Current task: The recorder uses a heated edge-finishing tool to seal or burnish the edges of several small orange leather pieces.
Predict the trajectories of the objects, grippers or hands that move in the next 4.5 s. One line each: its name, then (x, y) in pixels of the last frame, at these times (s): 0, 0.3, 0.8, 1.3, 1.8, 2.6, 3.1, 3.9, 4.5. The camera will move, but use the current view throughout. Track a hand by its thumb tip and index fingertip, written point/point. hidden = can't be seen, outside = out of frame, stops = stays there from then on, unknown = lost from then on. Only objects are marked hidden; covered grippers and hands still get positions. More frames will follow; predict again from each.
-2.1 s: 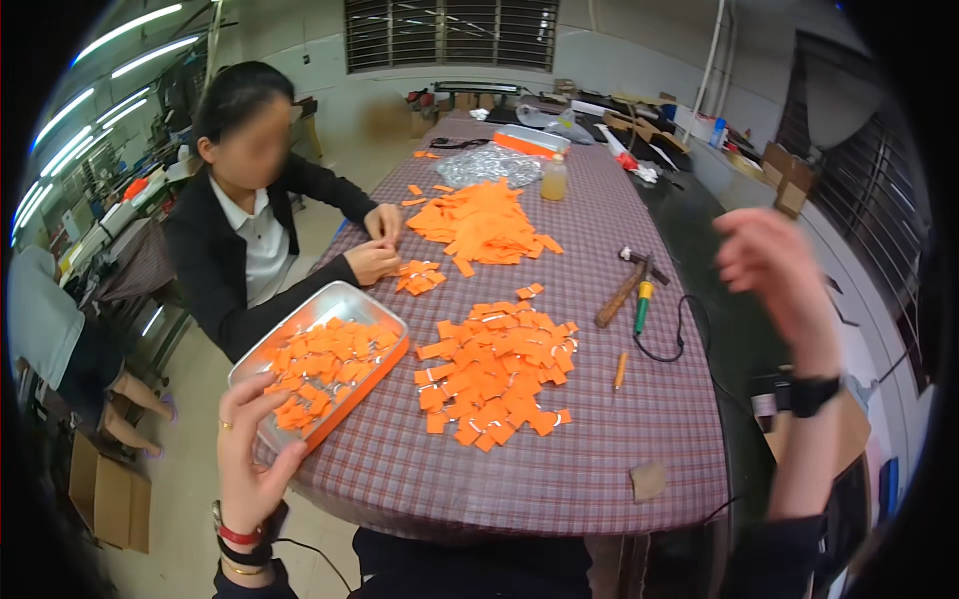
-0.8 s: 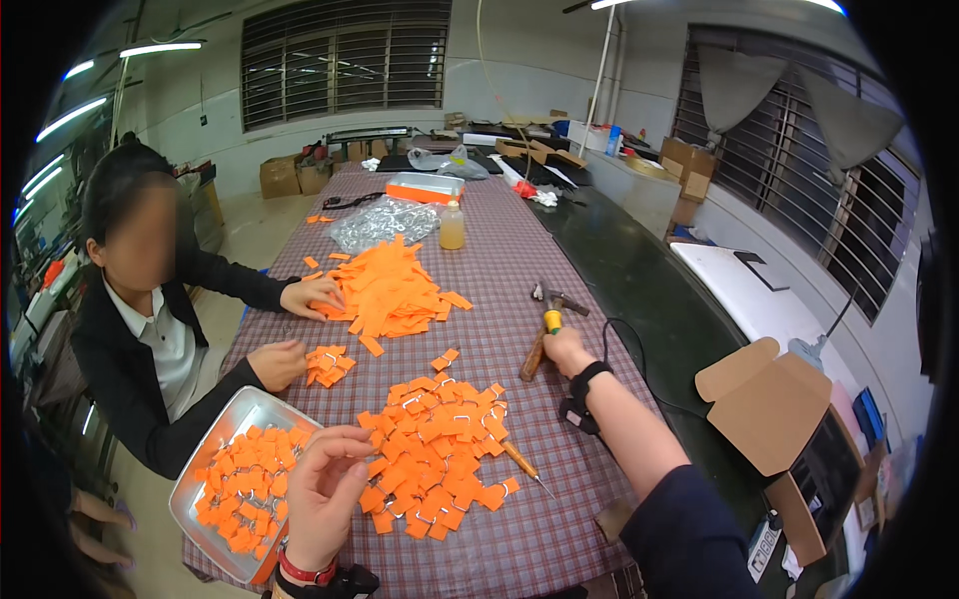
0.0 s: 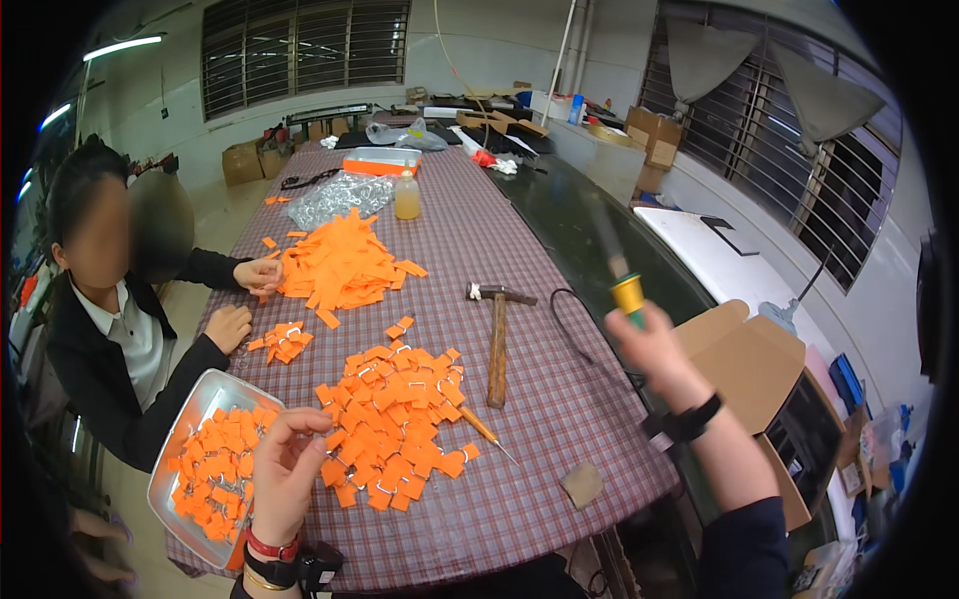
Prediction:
soldering iron with yellow-green handle: (622, 276) (760, 198) (483, 305) (524, 326) (773, 218) (569, 366) (643, 295) (525, 392) (402, 452)
wooden-handled hammer: (498, 341) (498, 341) (498, 341) (498, 341) (510, 388) (529, 390) (494, 402) stops
orange leather tab with metal ring: hidden hidden hidden hidden hidden hidden hidden (397, 399) (447, 463)
left hand: (323, 445)/(324, 427) (328, 444)/(328, 420) (326, 448)/(330, 431) (346, 463)/(355, 444) (468, 484)/(487, 450) (507, 491)/(519, 452) (377, 488)/(377, 477) (404, 405)/(399, 384) (422, 464)/(433, 445)
right hand: (612, 314)/(619, 320) (740, 214)/(738, 219) (492, 333)/(514, 332) (525, 347)/(548, 358) (757, 222)/(760, 231) (572, 385)/(589, 376) (642, 306)/(647, 313) (524, 389)/(531, 377) (461, 458)/(484, 444)

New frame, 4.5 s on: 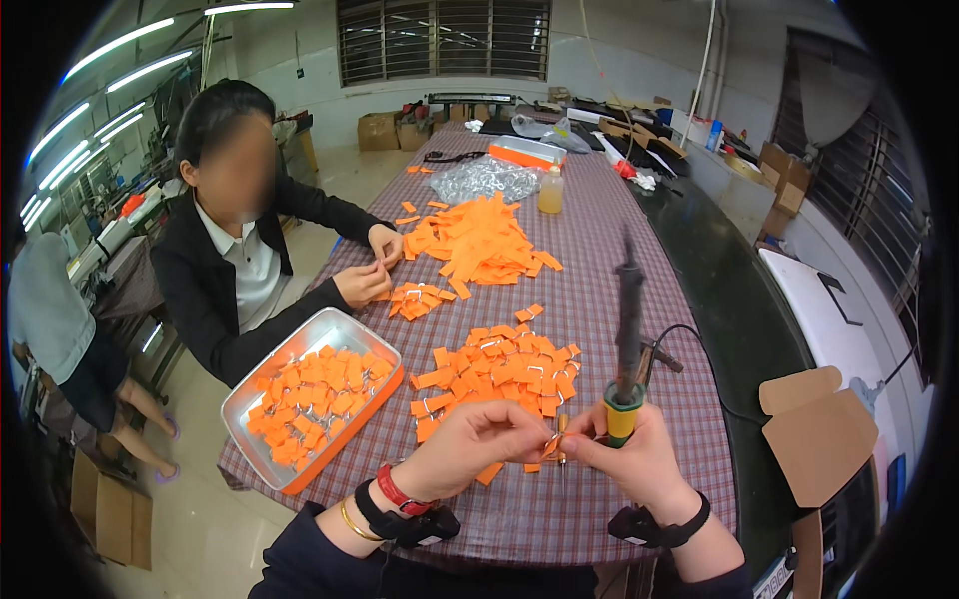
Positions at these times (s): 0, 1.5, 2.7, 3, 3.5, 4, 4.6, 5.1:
soldering iron with yellow-green handle: (626, 374) (628, 424) (600, 460) (576, 483) (571, 489) (656, 441) (666, 425) (657, 447)
orange leather tab with metal ring: (551, 445) (538, 472) (465, 418) (470, 423) (492, 422) (536, 467) (554, 496) (551, 505)
left hand: (529, 439)/(543, 425) (524, 484)/(530, 467) (441, 430)/(453, 413) (456, 441)/(459, 407) (465, 447)/(469, 412) (520, 475)/(525, 458) (548, 503)/(553, 486) (550, 517)/(555, 502)
right hand: (567, 443)/(592, 435) (547, 479)/(591, 483) (593, 500)/(597, 490) (579, 517)/(590, 500) (573, 519)/(583, 503) (607, 502)/(624, 485) (586, 503)/(614, 480) (567, 513)/(606, 497)

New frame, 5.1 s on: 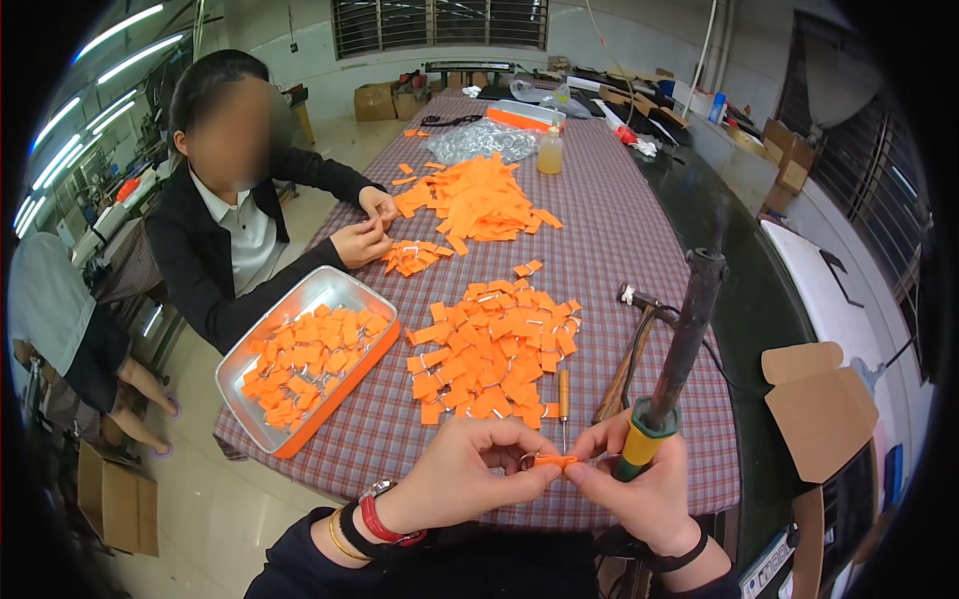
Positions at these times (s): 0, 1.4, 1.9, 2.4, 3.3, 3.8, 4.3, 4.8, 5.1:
soldering iron with yellow-green handle: (664, 400) (635, 392) (615, 398) (650, 380) (567, 437) (575, 439) (629, 388) (643, 400) (625, 404)
orange leather tab with metal ring: (553, 461) (535, 462) (514, 406) (544, 430) (411, 339) (422, 345) (537, 420) (551, 445) (518, 428)
left hand: (552, 475)/(557, 459) (541, 476)/(546, 458) (495, 415)/(500, 404) (539, 447)/(542, 432) (398, 349)/(419, 339) (418, 360)/(430, 339) (539, 430)/(546, 411) (558, 462)/(557, 440) (521, 441)/(523, 423)
right hand: (570, 470)/(611, 453) (559, 463)/(586, 433) (559, 455)/(582, 428) (563, 440)/(596, 426) (575, 467)/(592, 454) (589, 461)/(599, 443) (581, 452)/(603, 424) (571, 451)/(593, 431) (590, 459)/(610, 436)

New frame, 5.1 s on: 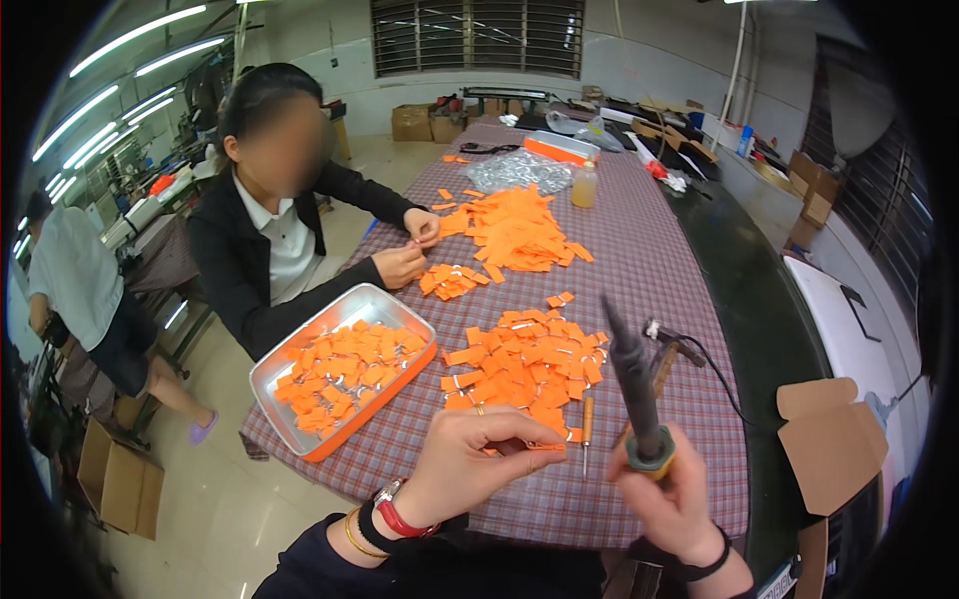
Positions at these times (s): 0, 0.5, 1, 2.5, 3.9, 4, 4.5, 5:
soldering iron with yellow-green handle: (646, 430) (645, 462) (644, 461) (709, 455) (640, 365) (637, 363) (624, 396) (660, 388)
orange leather tab with metal ring: (548, 446) (504, 417) (500, 424) hidden hidden hidden hidden hidden
orange leather tab with metal ring: hidden hidden hidden hidden (542, 424) (546, 425) (568, 458) (572, 457)
left hand: (549, 459)/(553, 442) (486, 424)/(493, 406) (488, 431)/(501, 412) (334, 367)/(326, 353) (530, 430)/(528, 414) (531, 430)/(528, 414) (553, 463)/(558, 444) (556, 463)/(556, 444)
right hand: (611, 478)/(631, 458) (653, 491)/(685, 464) (655, 490)/(687, 461) (708, 480)/(677, 486) (564, 436)/(591, 411) (563, 437)/(591, 413) (563, 457)/(589, 425) (592, 454)/(618, 428)

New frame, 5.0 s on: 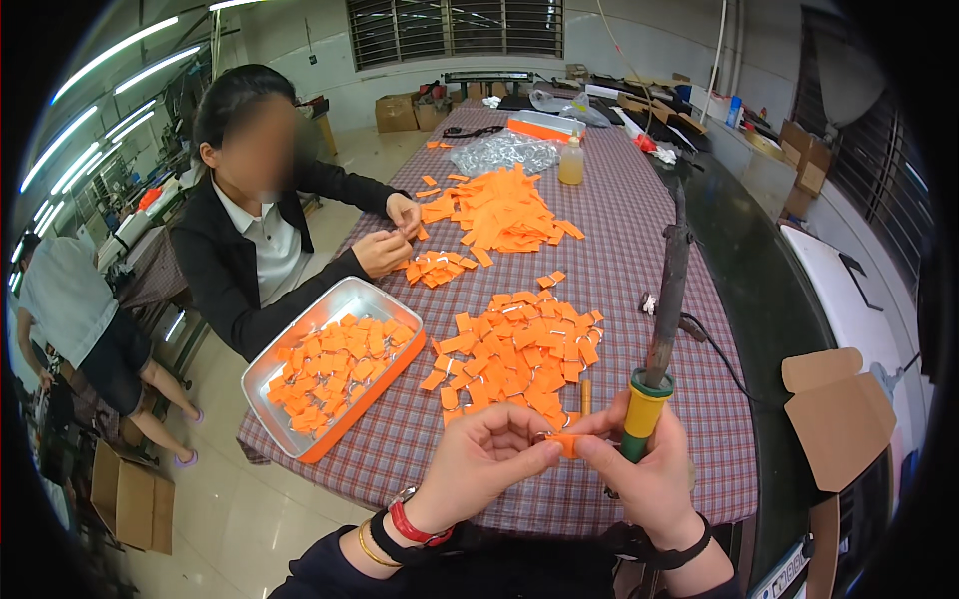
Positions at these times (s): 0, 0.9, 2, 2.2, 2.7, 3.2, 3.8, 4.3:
soldering iron with yellow-green handle: (655, 367) (631, 415) (675, 440) (714, 379) (704, 397) (665, 387) (679, 382) (662, 421)
orange leather tab with metal ring: (565, 445) (519, 392) (529, 394) (592, 457) (586, 472) (591, 496) (582, 469) (528, 409)
left hand: (549, 452)/(548, 431) (496, 407)/(505, 392) (510, 408)/(516, 383) (571, 461)/(580, 443) (583, 484)/(590, 466) (578, 508)/(592, 493) (583, 484)/(588, 468) (521, 415)/(528, 409)
right hand: (586, 442)/(612, 413) (622, 459)/(626, 450) (648, 481)/(652, 473) (638, 451)/(660, 435) (604, 497)/(651, 452) (600, 511)/(635, 457) (605, 481)/(634, 440) (635, 474)/(639, 460)

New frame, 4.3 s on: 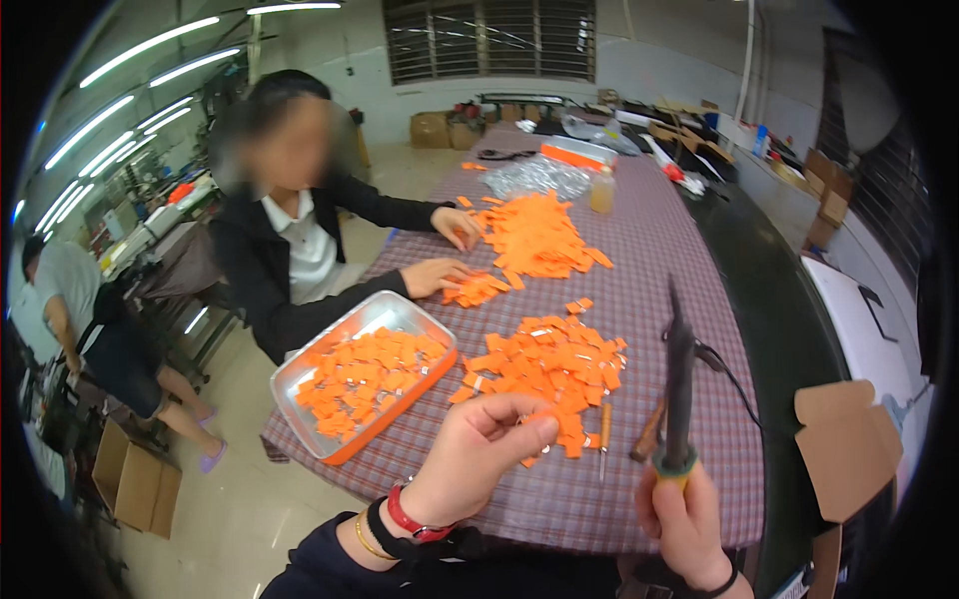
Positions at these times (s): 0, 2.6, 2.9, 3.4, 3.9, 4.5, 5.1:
soldering iron with yellow-green handle: (677, 442) (651, 379) (646, 482) (640, 497) (649, 498) (686, 422) (666, 422)
orange leather tab with metal ring: (557, 424) hidden (494, 461) (494, 469) (504, 478) (570, 484) (587, 496)
left hand: (551, 428)/(557, 423) (526, 441)/(525, 431) (494, 473)/(500, 455) (490, 479)/(498, 459) (494, 484)/(514, 467) (580, 497)/(586, 458) (578, 489)/(586, 484)
right hand: (650, 489)/(654, 477) (635, 451)/(647, 462) (665, 508)/(684, 484) (652, 524)/(680, 494) (672, 518)/(696, 492) (642, 495)/(655, 460) (608, 492)/(629, 465)

